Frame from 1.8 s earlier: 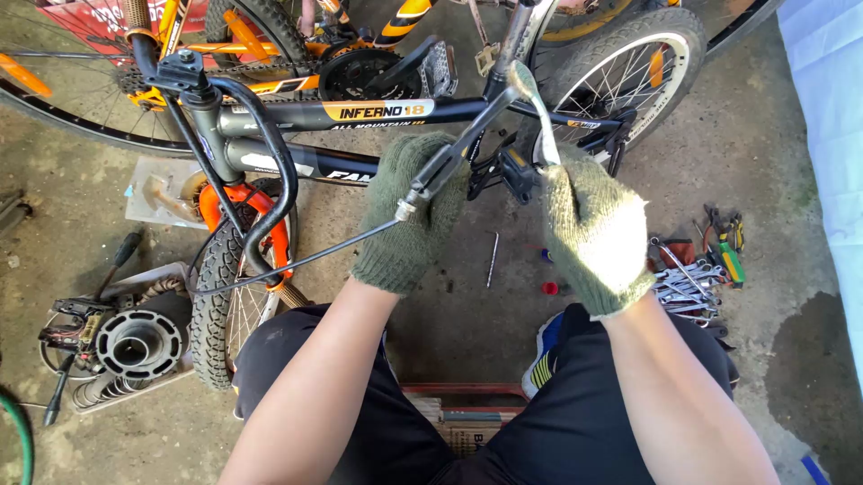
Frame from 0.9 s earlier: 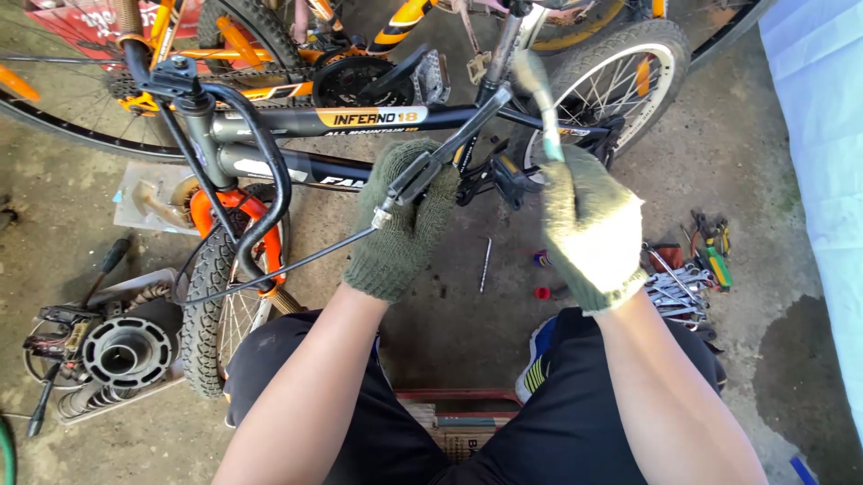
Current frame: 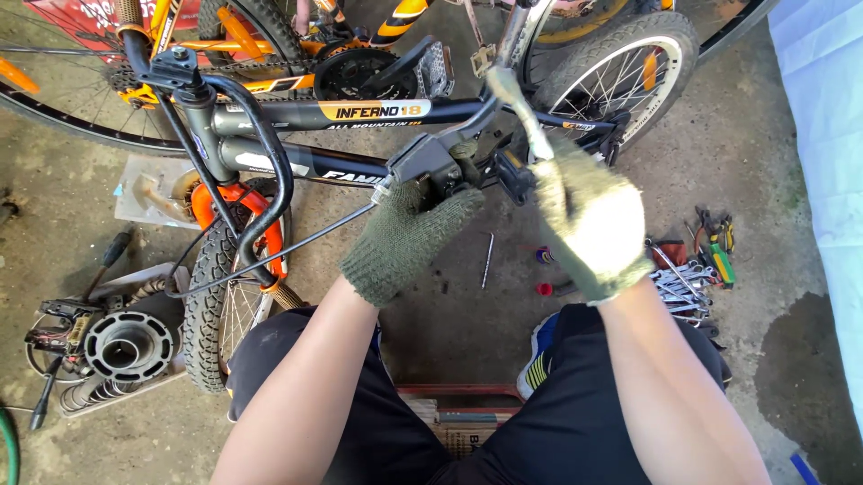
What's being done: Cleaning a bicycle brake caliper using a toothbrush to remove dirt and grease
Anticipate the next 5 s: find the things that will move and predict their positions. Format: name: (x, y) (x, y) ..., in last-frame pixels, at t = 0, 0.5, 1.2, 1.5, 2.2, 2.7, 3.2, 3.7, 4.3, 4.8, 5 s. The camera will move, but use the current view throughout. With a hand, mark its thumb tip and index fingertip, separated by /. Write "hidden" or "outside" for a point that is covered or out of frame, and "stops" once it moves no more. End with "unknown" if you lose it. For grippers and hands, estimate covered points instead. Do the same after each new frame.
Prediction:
white and teal toothbrush: (530, 121) (492, 145) (482, 153) (450, 188) (517, 144) (547, 143) (489, 198) (532, 159) (526, 160) (448, 183) (437, 203)
black brake lever with cable: (431, 151) (391, 129) (390, 131) (390, 130) (432, 141) (470, 152) (470, 156) (480, 153) (476, 167) (406, 115) (379, 102)
left hand: (456, 179)/(458, 160) (406, 127)/(431, 117) (396, 134)/(420, 120) (389, 133)/(414, 117) (443, 150)/(470, 129) (514, 252)/(519, 239) (442, 166)/(446, 122) (458, 188)/(442, 130) (487, 169)/(483, 145) (393, 121)/(414, 112) (359, 104)/(401, 108)
right hand: (527, 169)/(533, 172) (496, 209)/(500, 192) (498, 196)/(502, 174) (480, 221)/(486, 198) (477, 196)/(509, 151) (514, 192)/(508, 167) (511, 190)/(506, 173) (525, 185)/(524, 177) (500, 201)/(500, 201) (469, 214)/(472, 187) (472, 231)/(467, 205)

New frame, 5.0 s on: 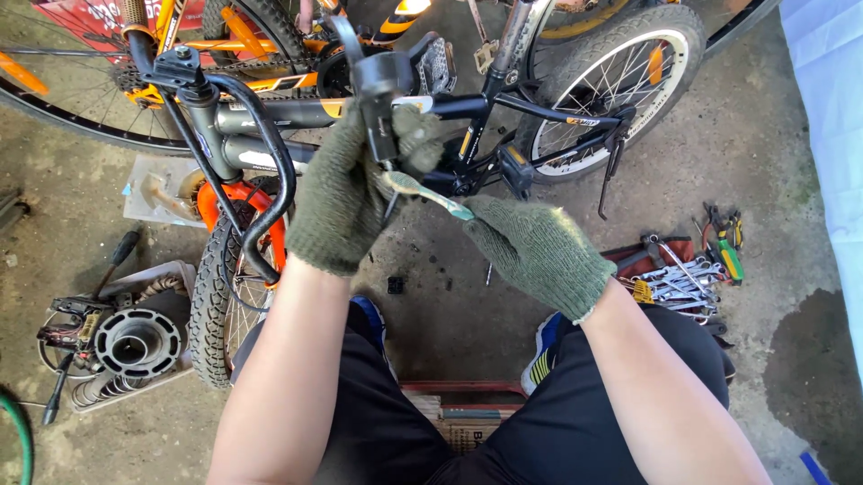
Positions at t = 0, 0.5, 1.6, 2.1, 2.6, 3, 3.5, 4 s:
white and teal toothbrush: (436, 198) (453, 196) (418, 232) (444, 202) (435, 199) (451, 193) (447, 203) (428, 211)
black brake lever with cable: (376, 97) (378, 102) (327, 84) (370, 104) (381, 110) (383, 105) (379, 105) (364, 106)
left hand: (355, 98)/(398, 102) (364, 114)/(402, 103) (302, 95)/(347, 83) (341, 114)/(375, 96) (362, 118)/(393, 98) (371, 117)/(394, 98) (358, 111)/(383, 95) (340, 108)/(373, 92)
right hand: (471, 226)/(466, 200) (489, 217)/(484, 198) (454, 255)/(453, 223) (463, 223)/(473, 200) (461, 234)/(457, 205) (461, 225)/(469, 188) (456, 232)/(463, 212) (448, 239)/(455, 215)

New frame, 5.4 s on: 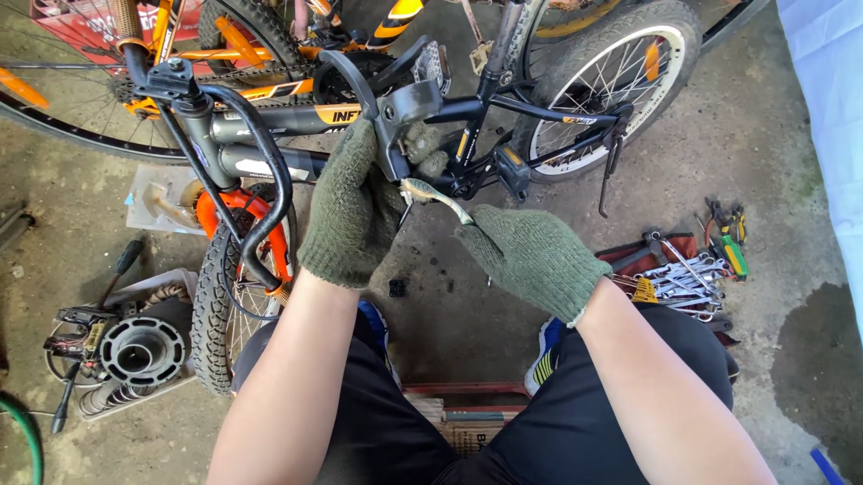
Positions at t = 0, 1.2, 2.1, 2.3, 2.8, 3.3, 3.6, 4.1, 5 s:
white and teal toothbrush: (445, 201) (455, 195) (509, 139) (450, 210) (457, 210) (463, 213) (474, 201) (450, 208) (513, 144)
black brake lever with cable: (390, 119) (337, 99) (400, 113) (410, 118) (419, 131) (406, 127) (399, 132) (402, 130) (469, 154)
left hand: (370, 121)/(389, 101) (313, 111)/(345, 93) (380, 124)/(400, 114) (398, 128)/(403, 124) (402, 129)/(400, 113) (403, 128)/(399, 114) (381, 133)/(398, 125) (394, 130)/(434, 134) (470, 167)/(470, 138)
right hand: (466, 238)/(471, 217) (475, 210)/(481, 185) (518, 169)/(533, 143) (474, 219)/(481, 199) (481, 219)/(484, 200) (484, 221)/(490, 202) (498, 214)/(503, 193) (476, 215)/(477, 193) (468, 183)/(483, 169)

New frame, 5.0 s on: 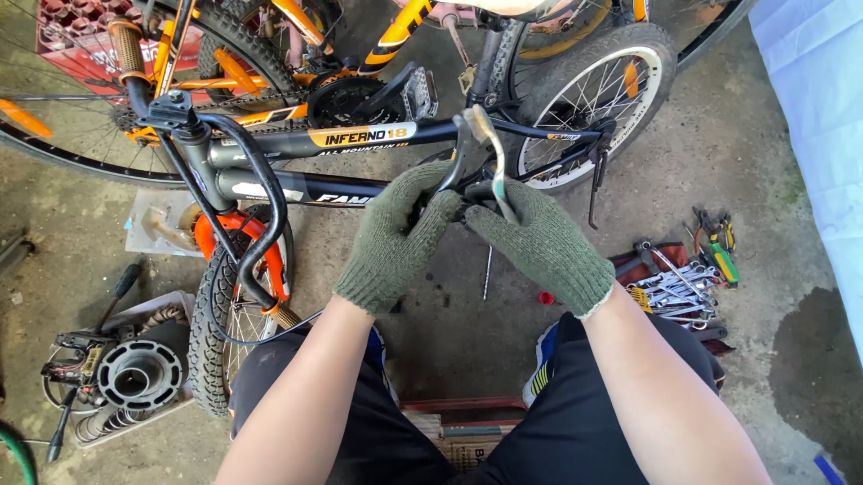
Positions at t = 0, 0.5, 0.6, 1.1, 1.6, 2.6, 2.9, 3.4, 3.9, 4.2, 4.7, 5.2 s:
white and teal toothbrush: (499, 162) (533, 141) (542, 142) (520, 140) (472, 165) (446, 191) (447, 191) (474, 158) (457, 168) (457, 171) (463, 165) (449, 178)
black brake lever with cable: (457, 172) (451, 173) (455, 175) (464, 169) (450, 143) (444, 145) stops
left hand: (458, 185)/(457, 157) (442, 196)/(437, 146) (456, 202)/(450, 153) (444, 192)/(434, 172) (438, 187)/(431, 149) (439, 195)/(415, 165) (434, 189)/(420, 168) (420, 180)/(415, 163) (433, 184)/(420, 158) (434, 190)/(419, 170) (436, 172)/(413, 162) (434, 181)/(420, 160)
right hand: (458, 200)/(473, 186) (491, 180)/(473, 194) (492, 173)/(476, 197) (484, 193)/(493, 174) (480, 211)/(484, 212) (461, 231)/(469, 199) (467, 229)/(468, 199) (484, 200)/(490, 174) (468, 211)/(477, 188) (470, 213)/(479, 185) (471, 209)/(476, 186) (465, 217)/(472, 197)

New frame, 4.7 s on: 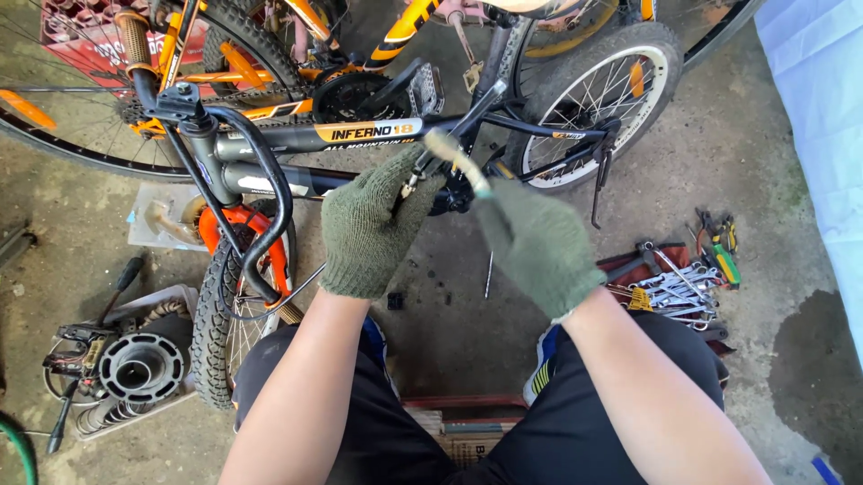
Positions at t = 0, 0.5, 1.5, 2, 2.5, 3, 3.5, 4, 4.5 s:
white and teal toothbrush: (468, 166) (455, 179) (516, 128) (565, 119) (489, 158) (527, 136) (599, 141) stops
black brake lever with cable: (448, 140) (445, 143) (447, 148) (452, 153) (446, 149) (479, 180) (515, 192) stops
left hand: (442, 173)/(419, 162) (440, 182)/(426, 160) (435, 191)/(420, 158) (447, 193)/(430, 161) (437, 184)/(427, 148) (469, 223)/(461, 174) (487, 236)/(490, 192) (491, 237)/(512, 171) (478, 245)/(491, 196)
right hand: (476, 210)/(481, 187) (470, 218)/(477, 198) (517, 176)/(530, 160) (560, 161)/(570, 150) (507, 196)/(517, 187) (502, 182)/(493, 196) (548, 170)/(512, 168) (546, 164)/(524, 165) (548, 161)/(525, 166)

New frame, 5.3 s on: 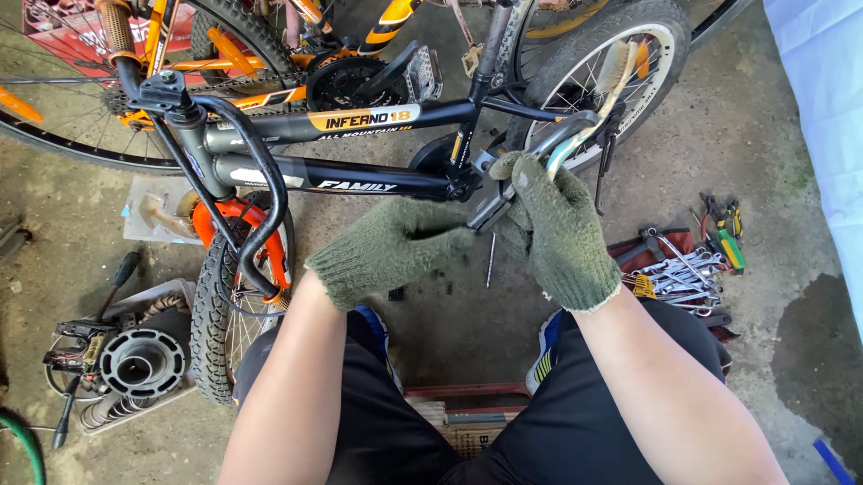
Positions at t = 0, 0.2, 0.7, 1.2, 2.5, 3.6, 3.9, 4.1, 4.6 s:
white and teal toothbrush: (595, 123) (587, 122) (590, 121) (603, 123) (605, 122) (602, 127) (584, 128) (577, 125) (563, 126)
black brake lever with cable: (506, 193) (503, 193) (505, 191) (506, 190) (505, 186) (501, 194) (493, 202) (485, 203) (485, 214)
left hand: (468, 241)/(481, 217) (476, 246)/(484, 233) (471, 234)/(480, 223) (473, 240)/(480, 211) (480, 231)/(468, 174) (425, 193)/(418, 119) (445, 186)/(449, 144) (449, 175)/(457, 141) (450, 224)/(486, 170)
right hand: (519, 162)/(496, 169) (525, 165)/(496, 175) (532, 157)/(500, 160) (538, 157)/(506, 158) (541, 158)/(511, 157) (537, 153)/(503, 164) (522, 159)/(493, 177) (513, 167)/(483, 185) (500, 180)/(487, 193)

